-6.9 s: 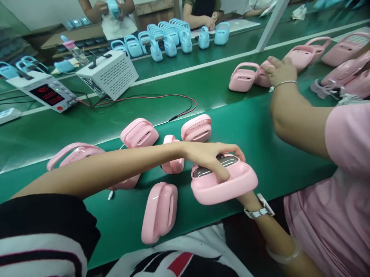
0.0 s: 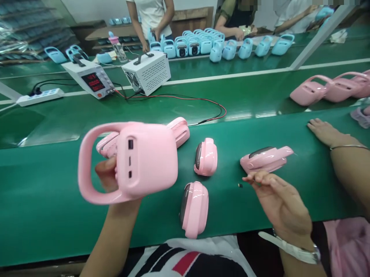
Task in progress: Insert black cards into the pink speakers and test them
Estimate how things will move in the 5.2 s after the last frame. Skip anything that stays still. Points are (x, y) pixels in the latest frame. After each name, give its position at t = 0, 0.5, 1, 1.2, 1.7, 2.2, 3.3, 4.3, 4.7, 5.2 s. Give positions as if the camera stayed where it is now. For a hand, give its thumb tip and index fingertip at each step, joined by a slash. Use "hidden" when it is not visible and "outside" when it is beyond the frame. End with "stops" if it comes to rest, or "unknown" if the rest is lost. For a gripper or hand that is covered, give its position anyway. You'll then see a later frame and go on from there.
pink speaker: hidden (236, 126) (231, 130) (229, 131) (231, 135) hidden (233, 134) stops
pink speaker: hidden (165, 166) (165, 166) (165, 166) (165, 166) (165, 166) (156, 174) (149, 196) (150, 196) (157, 195)
small black card: (240, 185) (239, 184) (246, 183) (254, 180) (234, 172) hidden (191, 178) (173, 195) (178, 191) hidden
right hand: (271, 178)/(266, 187) (241, 185)/(240, 180) (250, 183)/(248, 185) (260, 180)/(258, 180) (236, 171)/(236, 175) (170, 150)/(172, 148) (188, 181)/(191, 188) (167, 193)/(193, 178) (171, 192)/(196, 179) (174, 192)/(203, 177)

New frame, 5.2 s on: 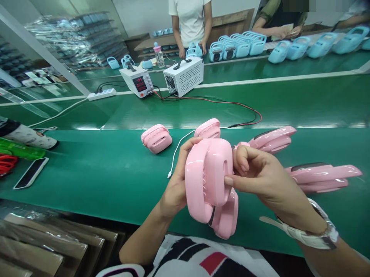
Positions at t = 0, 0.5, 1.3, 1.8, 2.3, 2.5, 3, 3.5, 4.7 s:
pink speaker: (241, 146) (241, 146) (241, 146) (241, 146) (241, 146) (241, 146) (241, 146) (244, 159) (241, 160)
pink speaker: (209, 177) (200, 177) (194, 177) (192, 175) (191, 174) (195, 171) (203, 171) (203, 168) (203, 168)
small black card: hidden hidden hidden hidden (235, 214) (238, 213) (258, 196) stops
right hand: (219, 180)/(247, 173) (257, 194)/(254, 186) (237, 210)/(238, 187) (236, 206)/(237, 188) (236, 207)/(239, 216) (238, 205)/(244, 220) (261, 163)/(256, 154) (250, 161)/(250, 148) (249, 162)/(249, 149)

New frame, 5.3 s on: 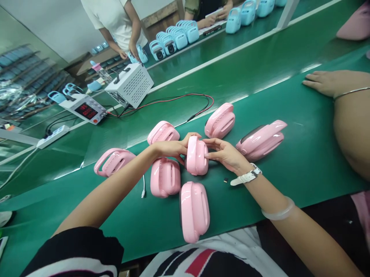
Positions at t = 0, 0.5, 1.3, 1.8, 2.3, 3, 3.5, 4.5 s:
pink speaker: (261, 141) (261, 141) (261, 141) (261, 141) (261, 141) (261, 141) (255, 138) (254, 138)
left hand: (195, 158)/(204, 139) (194, 158)/(204, 139) (193, 157)/(205, 138) (190, 156)/(206, 138) (132, 178)/(136, 153) (146, 230)/(147, 238) (253, 131)/(256, 116) (260, 130)/(258, 121)
right hand: (204, 157)/(203, 143) (207, 157)/(208, 147) (195, 207)/(190, 188) (197, 206)/(191, 187) (197, 208)/(193, 187) (258, 168)/(259, 164) (269, 138)/(270, 127) (279, 132)/(275, 130)

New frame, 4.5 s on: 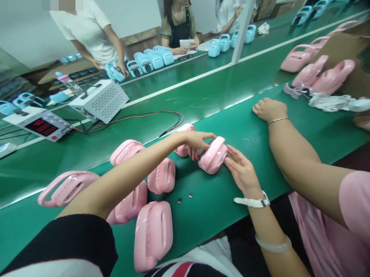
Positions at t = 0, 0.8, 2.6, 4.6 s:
pink speaker: (162, 176) (162, 176) (161, 170) (170, 87)
pink speaker: (153, 234) (142, 243) hidden (314, 111)
left hand: (215, 150)/(216, 140) (139, 250)/(138, 225) (158, 177)/(168, 162) (170, 67)/(172, 68)
right hand: (229, 151)/(229, 148) (220, 174)/(227, 177) unknown

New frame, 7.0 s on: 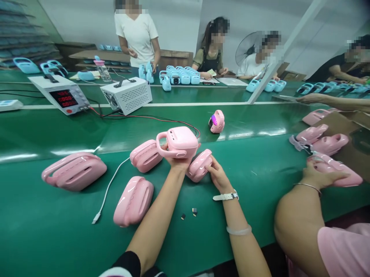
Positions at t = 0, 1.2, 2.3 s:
pink speaker: (179, 144) (181, 148) (207, 124)
left hand: (165, 141)/(178, 133) (170, 144)/(179, 136) (206, 124)/(201, 128)
right hand: (204, 165)/(204, 152) (208, 167)/(207, 154) (216, 174)/(213, 177)

